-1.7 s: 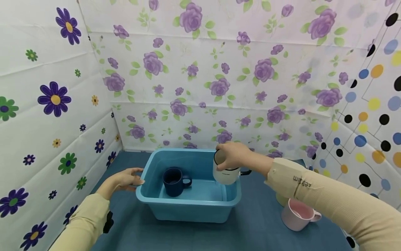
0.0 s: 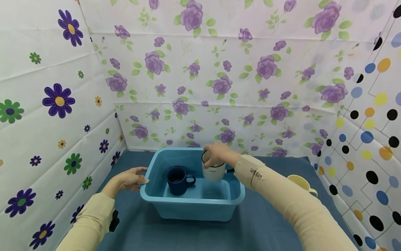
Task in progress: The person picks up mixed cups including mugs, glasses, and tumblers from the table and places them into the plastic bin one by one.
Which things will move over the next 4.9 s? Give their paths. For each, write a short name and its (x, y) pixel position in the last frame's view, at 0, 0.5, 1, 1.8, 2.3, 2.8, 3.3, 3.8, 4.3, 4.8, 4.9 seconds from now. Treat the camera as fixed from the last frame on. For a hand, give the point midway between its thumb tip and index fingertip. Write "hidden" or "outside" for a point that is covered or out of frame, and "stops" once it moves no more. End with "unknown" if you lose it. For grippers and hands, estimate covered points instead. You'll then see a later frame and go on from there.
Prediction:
white mug with black rim and handle: (214, 167) (212, 169) (213, 172) (211, 175) (208, 177) (208, 178) (207, 182) stops
right hand: (201, 157) (200, 161) (201, 163) (200, 166) (199, 166) (200, 168) (199, 172) stops

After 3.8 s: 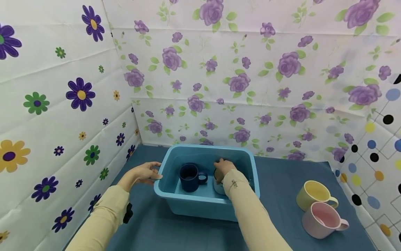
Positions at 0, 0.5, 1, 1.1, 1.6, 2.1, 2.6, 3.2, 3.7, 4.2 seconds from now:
right hand: (213, 172) (214, 172) (213, 172) (213, 172) (215, 168) (215, 166) (217, 163) (226, 162) (235, 167) (247, 175)

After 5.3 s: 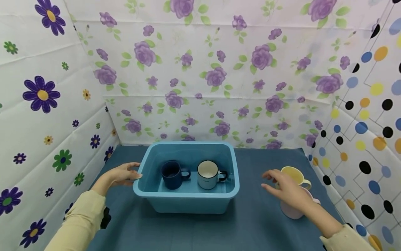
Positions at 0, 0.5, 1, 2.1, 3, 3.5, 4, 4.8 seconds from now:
pink mug: (294, 206) (294, 206) (294, 206) (293, 209) (294, 211) (290, 210) (286, 209) (282, 207)
right hand: (257, 181) (270, 186) (283, 190) (285, 194) (286, 197) (285, 201) (286, 197) (285, 194)

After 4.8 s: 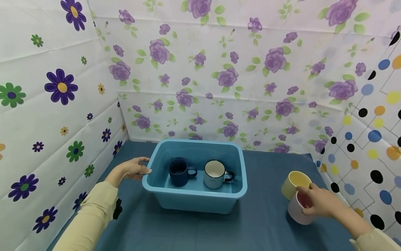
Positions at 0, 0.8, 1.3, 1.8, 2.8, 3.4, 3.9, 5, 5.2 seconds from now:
pink mug: (303, 208) (293, 193) (288, 179) (280, 168) (259, 157) (238, 158) (223, 161) (198, 167) (194, 171)
right hand: (293, 198) (285, 183) (280, 169) (270, 159) (250, 149) (229, 150) (213, 152) (187, 160) (183, 163)

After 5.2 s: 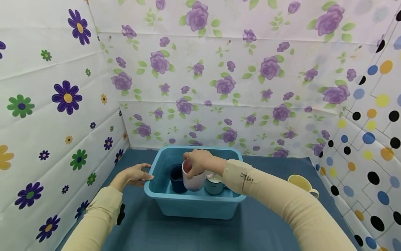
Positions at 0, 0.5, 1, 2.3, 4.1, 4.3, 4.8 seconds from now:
pink mug: (194, 175) (185, 176) (178, 182) (173, 190) (175, 191) stops
right hand: (184, 167) (174, 168) (167, 177) (164, 189) (164, 193) (168, 193) (177, 191)

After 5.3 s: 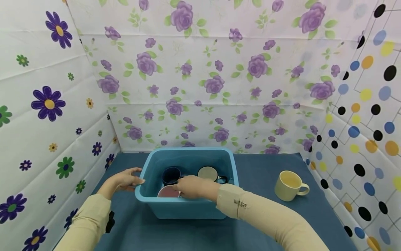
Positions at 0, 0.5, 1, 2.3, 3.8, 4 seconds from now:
right hand: (175, 191) (183, 189) (202, 189) (246, 179) (272, 175) (274, 174)

